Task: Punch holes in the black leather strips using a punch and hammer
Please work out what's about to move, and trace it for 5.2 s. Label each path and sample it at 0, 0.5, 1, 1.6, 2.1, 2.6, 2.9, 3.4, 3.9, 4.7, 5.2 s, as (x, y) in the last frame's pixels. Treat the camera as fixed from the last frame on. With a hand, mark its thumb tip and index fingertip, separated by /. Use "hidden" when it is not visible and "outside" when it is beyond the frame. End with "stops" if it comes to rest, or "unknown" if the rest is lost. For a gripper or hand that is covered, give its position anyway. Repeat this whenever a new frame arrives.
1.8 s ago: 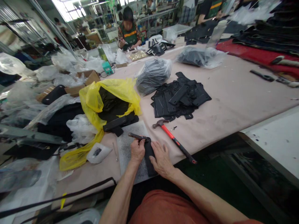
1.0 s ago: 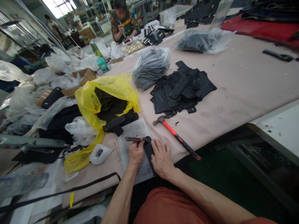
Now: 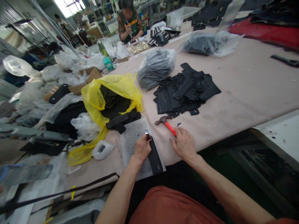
claw hammer with red and black handle: (176, 134) (178, 132) (198, 114) (179, 132) (176, 136) stops
metal hole punch: (148, 135) (148, 135) (148, 133) (147, 134) (145, 136) (133, 136) (136, 138) (138, 138) (139, 138) (135, 138) (135, 145)
black leather strip: (155, 157) (155, 157) (155, 157) (155, 157) (155, 157) (152, 155) (153, 155) (153, 155) (153, 155) (151, 153) (148, 140)
left hand: (148, 140)/(150, 137) (147, 140)/(149, 138) (148, 140)/(149, 139) (148, 140)/(149, 139) (148, 141)/(150, 138) (140, 139)/(142, 137) (141, 141)/(144, 138) (141, 141)/(144, 138) (142, 141)/(144, 138) (141, 141)/(143, 139) (142, 147)/(144, 144)
right hand: (171, 140)/(172, 131) (175, 131)/(176, 137) (182, 133)/(187, 138) (175, 138)/(183, 144) (161, 145)/(160, 134) (153, 153)/(152, 139) (152, 142)/(149, 139) (155, 145)/(153, 145) (230, 106)/(228, 108) (153, 161)/(153, 144) (155, 149)/(153, 137)

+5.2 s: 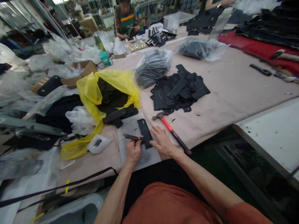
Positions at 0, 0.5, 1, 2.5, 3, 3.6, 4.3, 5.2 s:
claw hammer with red and black handle: (171, 131) (171, 131) (171, 131) (171, 131) (171, 131) (172, 131) (183, 114) hidden
metal hole punch: (133, 138) (136, 137) (137, 137) (139, 134) (142, 136) (142, 134) (144, 132) (146, 132)
black leather strip: (145, 133) (143, 129) stops
left hand: (140, 139)/(142, 137) (142, 139)/(144, 137) (142, 138)/(144, 135) (143, 137)/(146, 134) (144, 137)/(147, 134) (144, 137)/(147, 134) (145, 138)/(147, 137) (144, 138)/(146, 137)
right hand: (152, 142)/(150, 130) (149, 143)/(149, 133) (150, 143)/(149, 133) (150, 142)/(149, 133) (150, 142)/(149, 133) (172, 133)/(173, 129) (181, 120)/(179, 126) unknown

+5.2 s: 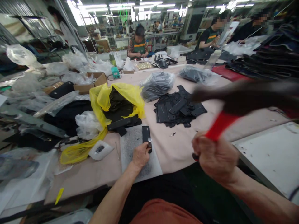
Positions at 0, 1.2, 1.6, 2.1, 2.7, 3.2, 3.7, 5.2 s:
metal hole punch: (149, 142) (133, 137) (136, 143) (139, 143) (139, 144) (137, 143) (122, 147) (132, 145)
black leather strip: (147, 138) (148, 139) (148, 139) (146, 139) (146, 139) (146, 139) (137, 142) (153, 147)
left hand: (148, 149)/(149, 148) (140, 141)/(141, 141) (140, 146)/(143, 144) (141, 147)/(144, 144) (140, 147)/(143, 144) (140, 147)/(143, 144) (129, 148)/(132, 146) (139, 146)/(140, 147)

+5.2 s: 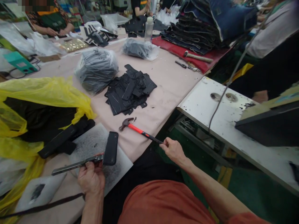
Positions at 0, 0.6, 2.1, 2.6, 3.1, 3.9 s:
metal hole punch: (78, 165) (85, 172) (63, 184) stops
black leather strip: (111, 148) (115, 156) hidden hidden hidden hidden
left hand: (92, 158)/(94, 159) (95, 167)/(100, 164) (71, 180)/(78, 173) (71, 181)/(78, 173) (70, 181)/(78, 173) (68, 181)/(77, 174)
right hand: (163, 145)/(164, 146) (121, 153)/(124, 156) (96, 147)/(94, 149) (144, 119)/(143, 120) (136, 129)/(138, 129) unknown

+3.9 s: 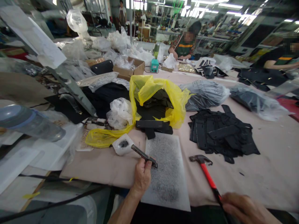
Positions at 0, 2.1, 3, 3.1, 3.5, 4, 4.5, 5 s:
metal hole punch: (144, 156) (145, 153) (145, 152) (148, 151) (171, 149) (176, 153) (179, 153) (180, 155)
black leather strip: (149, 124) outside (174, 169) stops
left hand: (150, 161)/(153, 160) (154, 159)/(153, 158) (153, 158)/(152, 157) (155, 157)/(155, 156) (178, 156)/(177, 155) (182, 159)/(183, 157) stops

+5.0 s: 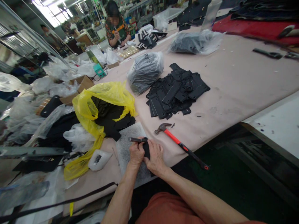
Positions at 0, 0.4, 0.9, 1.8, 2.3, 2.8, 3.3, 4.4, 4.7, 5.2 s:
claw hammer with red and black handle: (179, 143) (179, 143) (179, 150) (162, 140) (169, 136) (175, 141) stops
metal hole punch: (138, 140) (142, 139) (142, 137) (143, 137) (142, 137) (140, 139) (130, 138) (133, 140) stops
black leather strip: (147, 152) (151, 159) stops
left hand: (141, 142)/(144, 139) (143, 142)/(145, 139) (143, 143)/(145, 141) (143, 143)/(144, 141) (143, 143)/(144, 141) (142, 143)/(144, 140) (136, 141)/(138, 140) (137, 144)/(139, 141) stops
right hand: (147, 157)/(148, 141) (158, 151)/(158, 138) (172, 149)/(173, 150) (160, 144)/(168, 148) (164, 143)/(171, 147) (156, 146)/(155, 138) (148, 154)/(147, 143) (146, 142)/(144, 143) (146, 136)/(146, 137) (153, 148)/(153, 150)

